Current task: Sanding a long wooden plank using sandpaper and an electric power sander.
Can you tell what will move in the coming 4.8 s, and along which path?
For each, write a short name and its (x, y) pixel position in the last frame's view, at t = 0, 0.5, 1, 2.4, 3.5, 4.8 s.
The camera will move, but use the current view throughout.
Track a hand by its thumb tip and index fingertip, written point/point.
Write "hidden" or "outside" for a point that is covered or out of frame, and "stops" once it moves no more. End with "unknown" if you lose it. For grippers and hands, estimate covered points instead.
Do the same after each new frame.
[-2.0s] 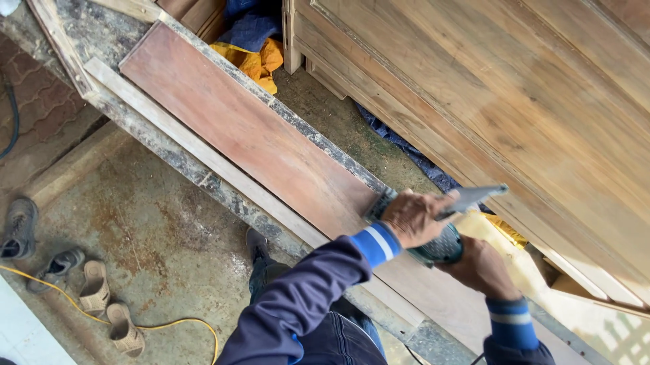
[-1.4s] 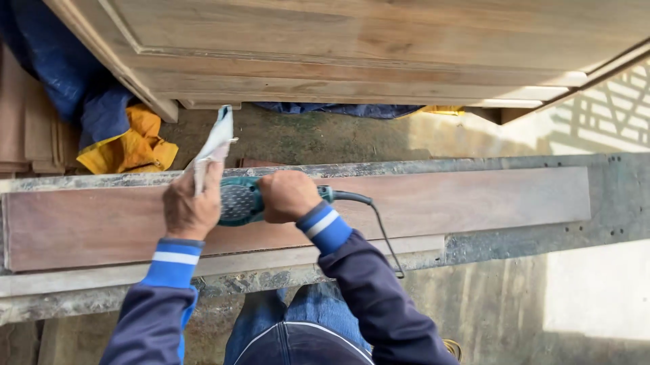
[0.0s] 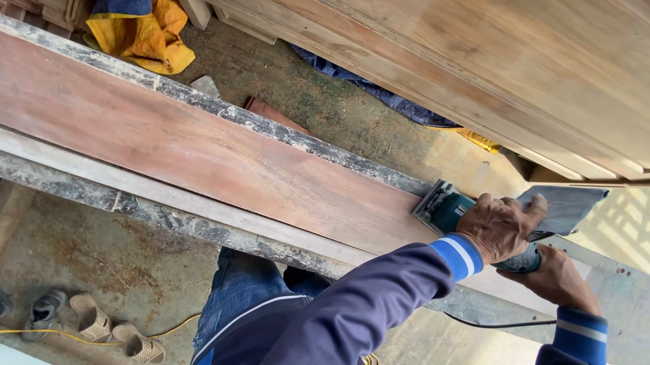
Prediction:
teal electric power sander: (475, 228) (389, 196) (229, 143) (60, 67) (305, 179) outside
folded blue-gray sandpaper sheet: (559, 208) (441, 158) (243, 75) outside (343, 135) outside
left hand: (528, 227)/(536, 197) (416, 201)/(425, 152) (235, 117)/(230, 73) outside (319, 166)/(326, 130) outside
right hand: (500, 272)/(518, 265) (425, 231)/(441, 212) (262, 175)/(282, 157) (102, 98)/(119, 77) (327, 220)/(348, 210) (23, 102)/(43, 80)

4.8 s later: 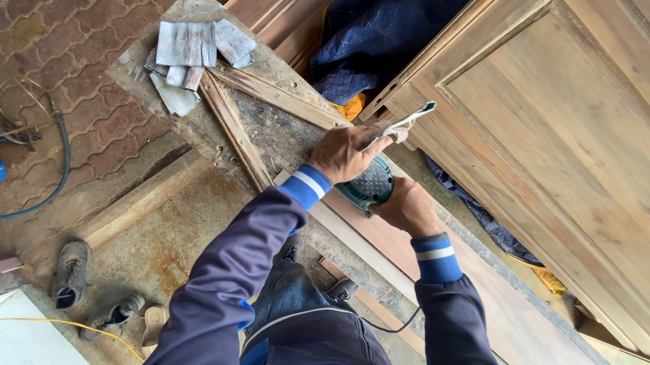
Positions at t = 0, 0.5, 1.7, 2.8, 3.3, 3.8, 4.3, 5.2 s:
teal electric power sander: (363, 180) (360, 205) (422, 271) (370, 243) (394, 267) (346, 193) (374, 218) (358, 163)
folded blue-gray sandpaper sheet: (401, 124) (396, 155) (476, 242) (417, 203) (446, 237) (374, 135) (409, 168) (396, 98)
left hand: (388, 143)/(394, 124) (382, 171)/(393, 155) (447, 268)/(459, 234) (402, 220)/(409, 194) (423, 263)/(430, 228) (365, 156)/(373, 132) (398, 188)/(403, 164) (382, 121)/(388, 102)
right hand: (372, 207)/(386, 194) (371, 232)/(383, 217) (430, 304)/(442, 291) (385, 271)/(397, 254) (407, 300)/(420, 285) (358, 216)/(369, 199) (384, 244)/(396, 229) (373, 192)/(384, 177)

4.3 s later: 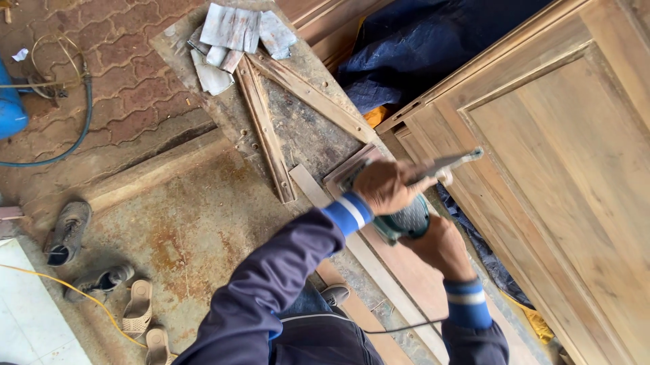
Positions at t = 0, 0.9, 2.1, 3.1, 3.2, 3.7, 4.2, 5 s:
teal electric power sander: (398, 211) (392, 155) (467, 287) (397, 185) (384, 175) (400, 179) (446, 264) (439, 249)
folded blue-gray sandpaper sheet: (445, 165) (444, 96) (542, 282) (446, 138) (430, 123) (454, 129) (519, 251) (478, 200)
left hand: (430, 183)/(439, 161) (427, 116)/(435, 99) (515, 290)/(520, 272) (429, 154)/(443, 136) (412, 137)/(426, 123) (436, 144)/(444, 130) (493, 261)/(499, 246) (459, 223)/(462, 214)
right hand: (402, 238)/(415, 226) (401, 185)/(412, 174) (470, 324)/(480, 317) (401, 216)/(413, 207) (389, 203)/(401, 191) (401, 212)/(414, 196) (443, 299)/(453, 291) (443, 288)/(448, 282)

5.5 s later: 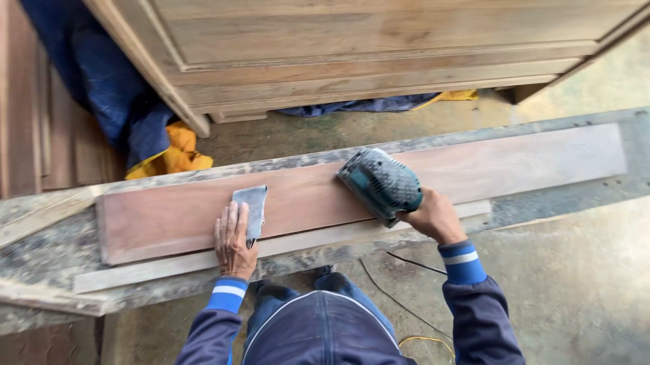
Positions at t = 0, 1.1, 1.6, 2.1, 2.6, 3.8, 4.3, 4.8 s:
teal electric power sander: (381, 186) (398, 207) (283, 248) (332, 214) (478, 168) (639, 112) (627, 130) (610, 147)
folded blue-gray sandpaper sheet: (250, 210) (253, 211) (246, 213) (204, 220) (270, 199) (398, 162) (401, 164) (399, 154)
left hand: (247, 226)/(237, 205) (253, 224)/(248, 206) (251, 232)/(248, 213) (206, 237)/(205, 228) (271, 207)/(259, 192) (395, 180)/(405, 153) (396, 178)/(404, 152) (407, 173)/(400, 155)
right hand: (393, 215)/(406, 202) (423, 233)/(431, 218) (314, 261)/(321, 246) (352, 241)/(365, 227) (483, 193)/(489, 193) (643, 132)/outside (632, 149)/outside (558, 164)/(563, 157)

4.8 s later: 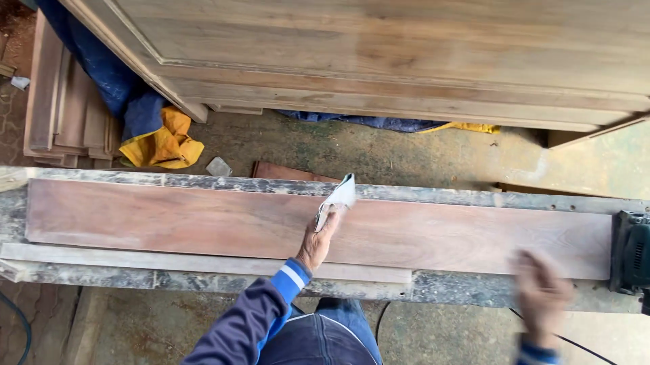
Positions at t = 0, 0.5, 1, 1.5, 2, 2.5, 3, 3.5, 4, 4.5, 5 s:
folded blue-gray sandpaper sheet: (336, 201) (258, 265) (241, 254) (270, 228) (280, 226) (278, 224) (279, 222) (235, 215) stops
small brownish sandpaper piece: hidden (250, 284) (312, 266) (319, 248) (332, 240) (323, 215) (326, 211) (295, 211) (307, 209) (326, 214) (377, 210)
left hand: (338, 225)/(338, 201) (245, 289)/(273, 270) (230, 255)/(247, 251) (267, 245)/(271, 218) (275, 247)/(286, 220) (269, 245)/(289, 220) (270, 247)/(288, 218) (231, 238)/(244, 209) stops
right hand: (530, 262)/(541, 255) (245, 309)/(260, 269) (307, 279)/(308, 269) (336, 257)/(332, 236) (357, 252)/(348, 230) (342, 226)/(334, 205) (330, 219)/(335, 201) (320, 223)/(307, 196) (318, 219)/(311, 199) (328, 228)/(317, 206) (369, 222)/(360, 201)

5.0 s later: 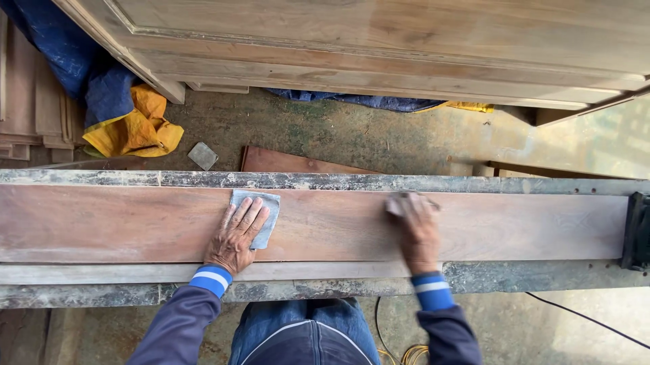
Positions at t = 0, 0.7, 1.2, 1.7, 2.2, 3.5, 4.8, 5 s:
folded blue-gray sandpaper sheet: (255, 217) (257, 216) (253, 220) (214, 223) (215, 220) (219, 225) (219, 241) (217, 240)
small brownish sandpaper piece: (410, 206) (324, 208) (350, 195) (344, 195) (367, 190) (278, 191) (253, 195) (225, 193)
left hand: (254, 239)/(267, 208) (257, 239)/(270, 209) (257, 240)/(269, 210) (209, 251)/(225, 219) (209, 245)/(227, 217) (207, 243)/(228, 221) (203, 256)/(229, 242) (197, 258)/(225, 242)
right hand: (401, 218)/(393, 197) (347, 220)/(339, 196) (352, 204)/(361, 188) (331, 194)/(347, 183) (361, 191)/(372, 182) (282, 205)/(277, 193) (246, 204)/(245, 195) (234, 203)/(230, 189)

